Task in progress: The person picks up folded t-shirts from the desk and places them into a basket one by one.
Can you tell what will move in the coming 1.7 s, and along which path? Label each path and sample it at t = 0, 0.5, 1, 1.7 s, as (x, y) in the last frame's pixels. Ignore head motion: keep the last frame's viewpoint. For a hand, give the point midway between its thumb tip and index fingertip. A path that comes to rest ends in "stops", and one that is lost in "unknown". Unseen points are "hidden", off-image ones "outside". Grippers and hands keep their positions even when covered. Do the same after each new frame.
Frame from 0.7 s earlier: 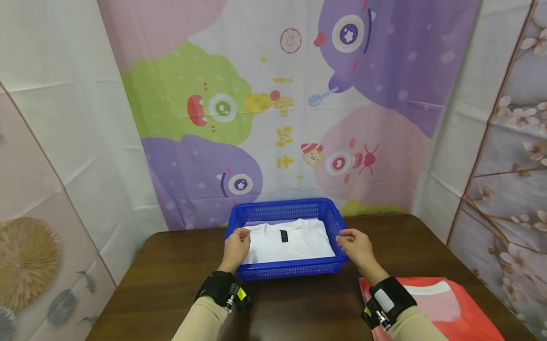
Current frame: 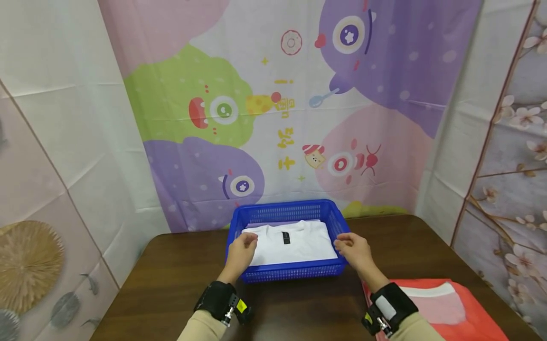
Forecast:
left hand: (255, 236) (270, 251) (270, 254) (281, 243)
right hand: (331, 237) (313, 244) (307, 249) (315, 240)

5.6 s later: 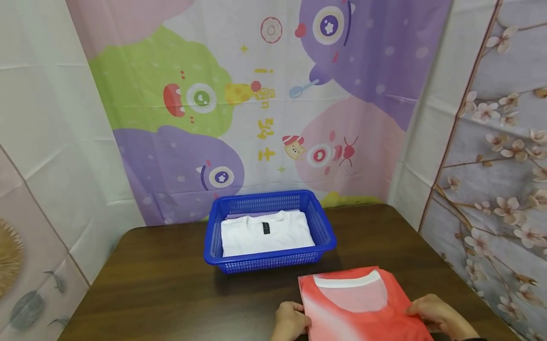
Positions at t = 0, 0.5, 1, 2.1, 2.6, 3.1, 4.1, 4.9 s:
folded red and pink t-shirt: (363, 314) (340, 316) (315, 318) (296, 321) (289, 322) (290, 323) (283, 310) (278, 287)
left hand: (305, 310) (284, 312) unknown
right hand: (397, 308) (379, 310) (350, 310) (327, 300) (318, 297) (318, 294) (316, 284) (313, 264)

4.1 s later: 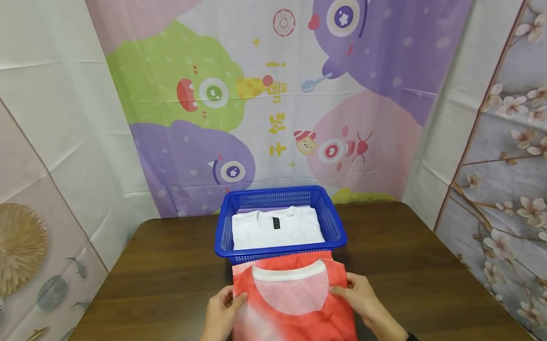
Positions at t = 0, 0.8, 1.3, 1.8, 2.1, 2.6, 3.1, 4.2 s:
folded red and pink t-shirt: (292, 305) (288, 282) (286, 252) (284, 230) (284, 220) (283, 213) (282, 215) (282, 220)
left hand: (246, 285) (239, 265) (237, 239) (235, 217) (236, 206) (239, 201) (240, 205) (242, 215)
right hand: (325, 281) (323, 260) (323, 234) (321, 213) (320, 203) (317, 199) (313, 200) (313, 211)

